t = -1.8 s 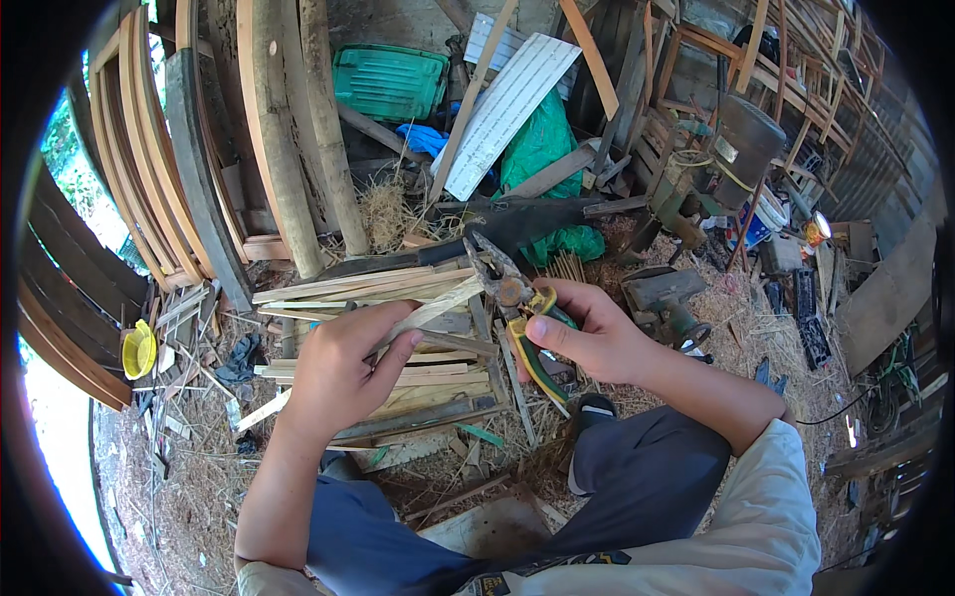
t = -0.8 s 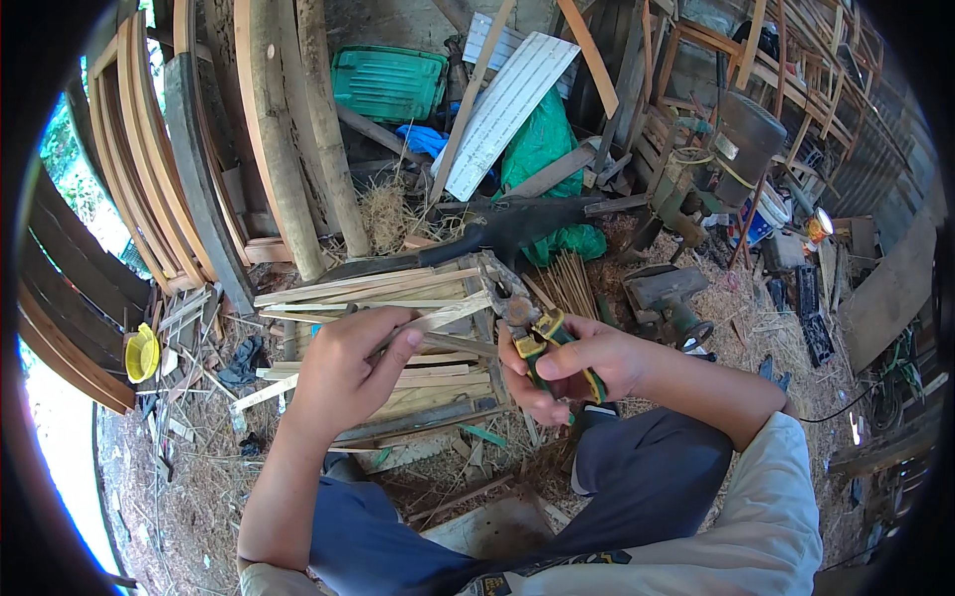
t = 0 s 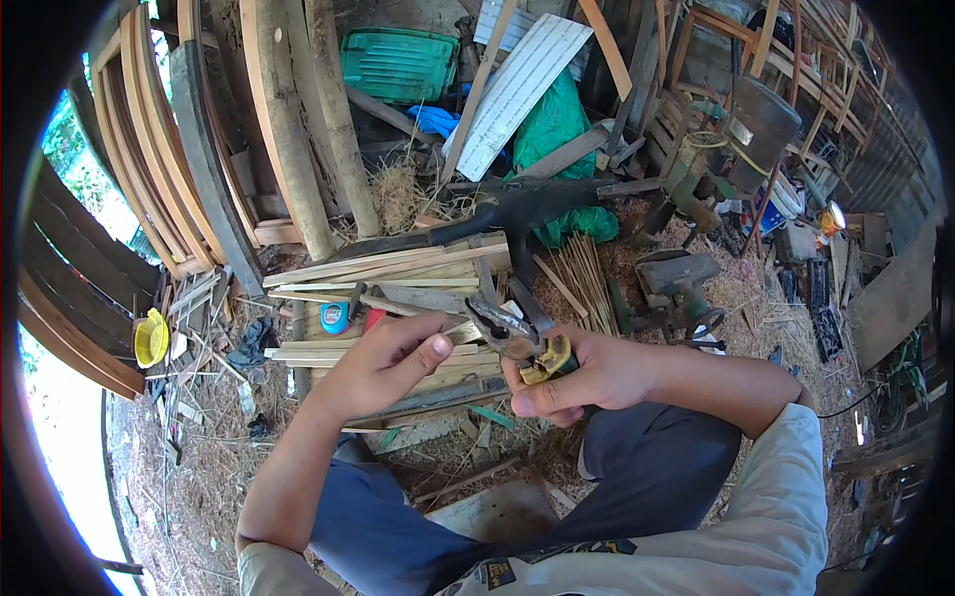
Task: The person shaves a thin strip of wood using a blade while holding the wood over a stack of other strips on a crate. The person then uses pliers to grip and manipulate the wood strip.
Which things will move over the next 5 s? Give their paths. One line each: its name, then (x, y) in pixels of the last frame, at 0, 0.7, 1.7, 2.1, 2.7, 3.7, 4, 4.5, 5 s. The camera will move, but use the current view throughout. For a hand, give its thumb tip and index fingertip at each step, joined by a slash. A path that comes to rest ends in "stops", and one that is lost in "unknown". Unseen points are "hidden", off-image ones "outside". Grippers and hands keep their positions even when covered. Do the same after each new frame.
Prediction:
pliers with green and yellow handles: (534, 350) (538, 383) (561, 464) (544, 382) (473, 384) (474, 367) (472, 343) (475, 337) (475, 335)
thin pale wood strip: (400, 355) (394, 370) (245, 304) (310, 366) (319, 381) (311, 372) (311, 360) (334, 355) (338, 359)
left hand: (453, 342)/(437, 353) (457, 359)/(435, 361) (264, 277)/(269, 279) (353, 346)/(330, 361) (387, 368)/(353, 379) (364, 347)/(341, 360) (358, 326)/(339, 345) (390, 319)/(372, 339) (396, 321)/(378, 340)
right hand: (508, 402)/(529, 398) (522, 408)/(535, 386) (579, 464)/(579, 445) (558, 396)/(568, 382) (497, 387)/(495, 387) (484, 384)/(473, 373) (485, 367)/(455, 347) (471, 353)/(453, 351) (465, 348)/(461, 350)

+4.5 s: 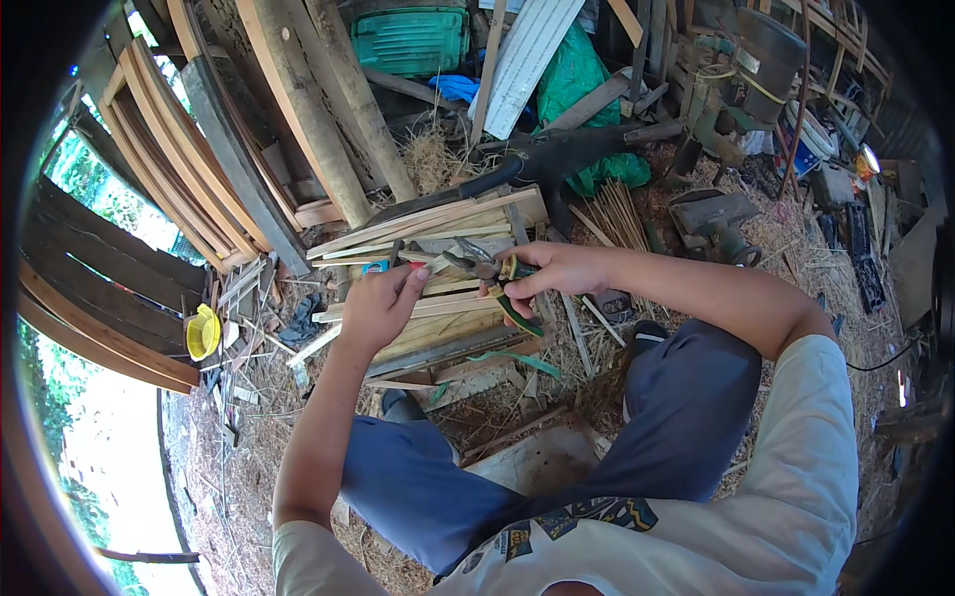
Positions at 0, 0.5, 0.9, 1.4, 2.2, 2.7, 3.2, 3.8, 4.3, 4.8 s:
pliers with green and yellow handles: (504, 274) (503, 271) (498, 270) (496, 269) (508, 281) (511, 269) (510, 278) (520, 316) stops
thin pale wood strip: (373, 305) (377, 308) (375, 309) (375, 310) (376, 309) (376, 322) (372, 322) (365, 335) (357, 338) (359, 327)
left hand: (423, 265)/(409, 288) (428, 266)/(415, 288) (430, 266)/(413, 291) (428, 265)/(413, 290) (437, 273)/(425, 289) (446, 269)/(427, 295) (421, 268)/(413, 283) (419, 300)/(413, 303) (406, 304)/(401, 308) (407, 296)/(402, 293)
right hand: (501, 289)/(484, 290) (493, 283)/(492, 288) (489, 284)/(484, 282) (485, 277)/(480, 278) (489, 302)/(512, 309) (499, 305)/(511, 294) (510, 289)/(513, 264) (535, 326)/(522, 312) (521, 334)/(515, 329) (521, 330)/(515, 324)

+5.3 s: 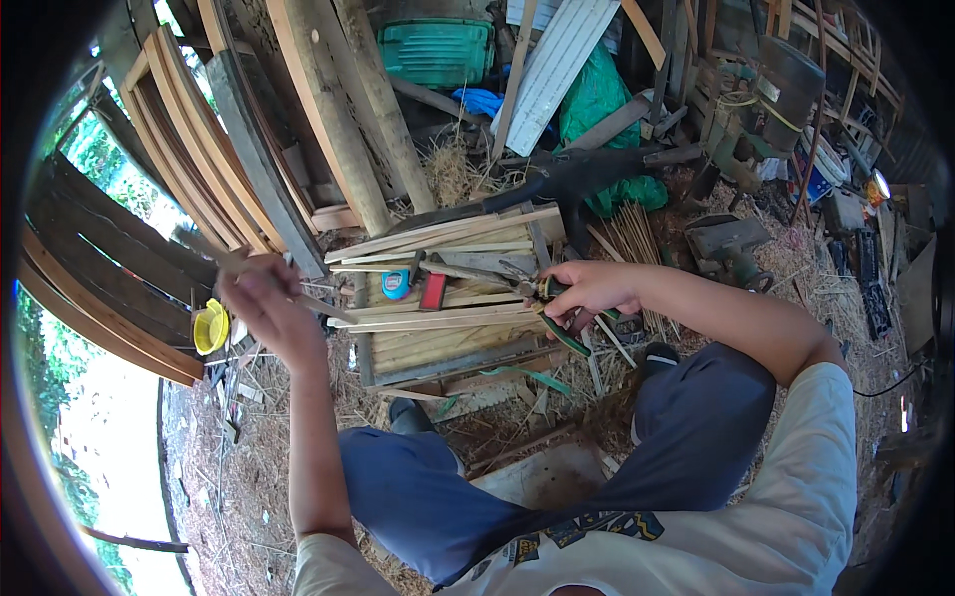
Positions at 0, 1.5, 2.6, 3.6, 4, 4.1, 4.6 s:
pliers with green and yellow handles: (543, 294) (564, 223) (573, 211) (540, 285) (539, 307) (544, 310) (546, 318)
thin pale wood strip: (269, 283) (374, 274) (451, 276) (388, 322) (383, 323) (388, 324) (389, 328)
left hand: (241, 265)/(252, 246) (248, 273)/(288, 279) (451, 303)/(454, 303) (434, 299)/(422, 294) (435, 305)/(417, 306) (440, 309)/(418, 313) (451, 322)/(426, 318)
right hand: (545, 310)/(529, 296) (556, 238)/(548, 219) (555, 232)/(551, 191) (544, 270)/(542, 277) (547, 296)/(535, 301) (550, 298)/(537, 304) (543, 307)/(533, 309)

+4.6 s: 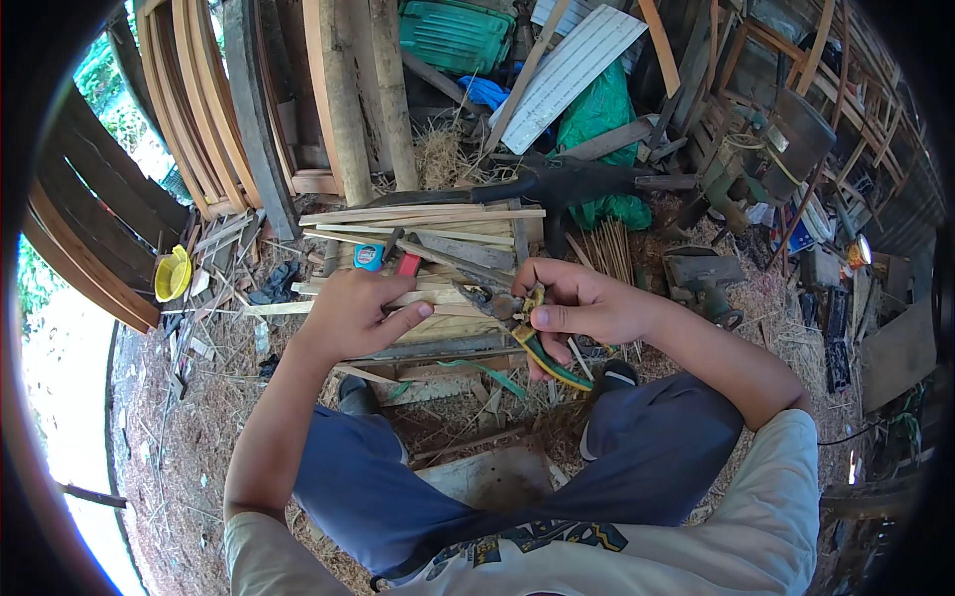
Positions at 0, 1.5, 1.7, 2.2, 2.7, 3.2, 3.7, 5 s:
pliers with green and yellow handles: (527, 317) (531, 336) (530, 345) (531, 341) (535, 336) (536, 334) (539, 333) (536, 343)
left hand: (426, 306)/(400, 298) (433, 314)/(391, 303) (431, 315)/(400, 298) (417, 301)/(398, 291) (432, 306)/(409, 300) (440, 311)/(414, 315) (442, 318)/(411, 320) (441, 321)/(410, 319)
right hand: (527, 306)/(514, 307) (525, 356)/(525, 364) (524, 383)/(532, 376) (520, 380)/(526, 368) (519, 372)/(520, 362) (520, 368)/(523, 351) (550, 347)/(544, 316) (517, 366)/(527, 341)

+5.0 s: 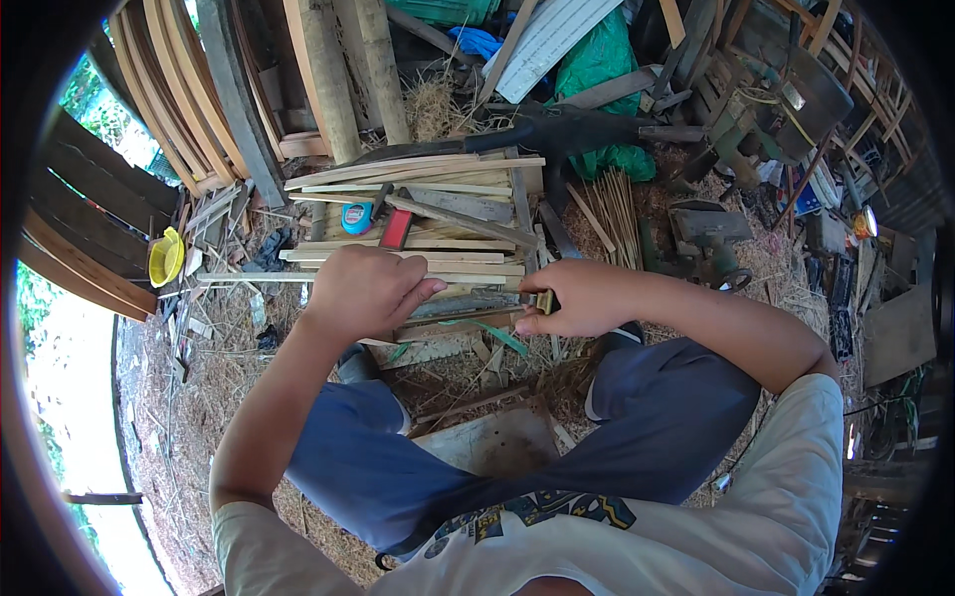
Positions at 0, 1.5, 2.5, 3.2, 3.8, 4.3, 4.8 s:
thin pale wood strip: (343, 277) (340, 281) (339, 287) (339, 270) (340, 266) (340, 274) (343, 257)
left hand: (433, 281)/(399, 281) (437, 289)/(400, 290) (449, 300)/(410, 303) (440, 281)/(408, 279) (430, 272)/(400, 272) (441, 282)/(407, 285) (434, 266)/(413, 261)
right hand: (517, 327)/(527, 299) (523, 330)/(537, 323) (528, 343)/(534, 346) (505, 328)/(519, 317) (522, 319)/(517, 302) (535, 322)/(530, 305) (522, 313)/(531, 299)

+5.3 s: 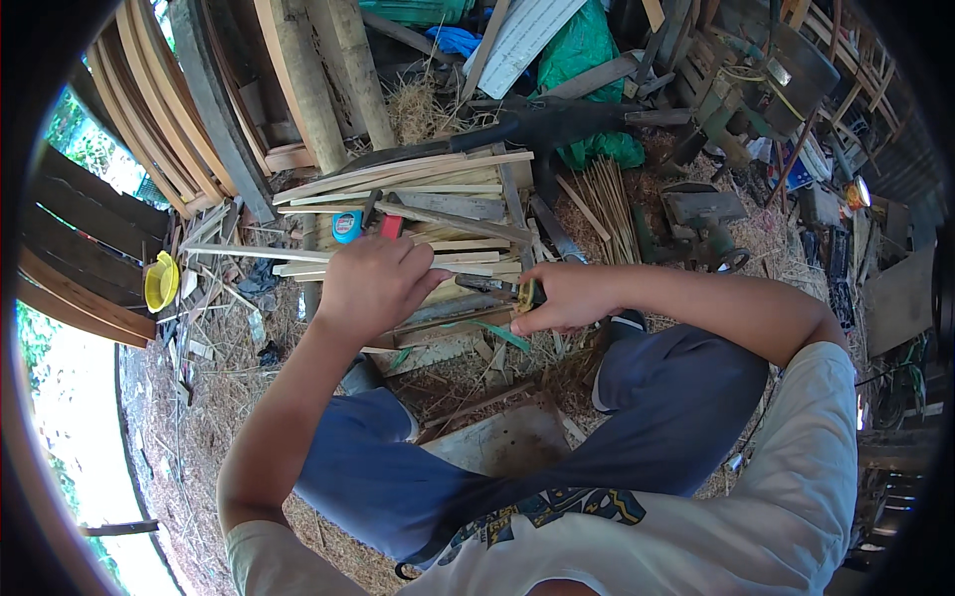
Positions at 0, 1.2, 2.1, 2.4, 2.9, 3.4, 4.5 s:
pliers with green and yellow handles: (525, 295) (532, 283) (531, 294) (530, 296) (530, 299) (541, 322) (548, 364)
thin pale wood strip: (337, 259) (349, 310) (345, 291) (357, 292) (356, 289) (370, 287) (395, 283)
left hand: (432, 272)/(410, 267) (460, 282)/(424, 290) (427, 260)/(401, 283) (441, 266)/(419, 289) (434, 270)/(426, 277) (449, 293)/(424, 304) (477, 334)/(436, 332)
right hand: (508, 332)/(513, 293) (554, 289)/(553, 269) (524, 315)/(512, 322) (522, 316)/(510, 328) (523, 315)/(513, 337) (546, 340)/(538, 367) (561, 384)/(566, 396)

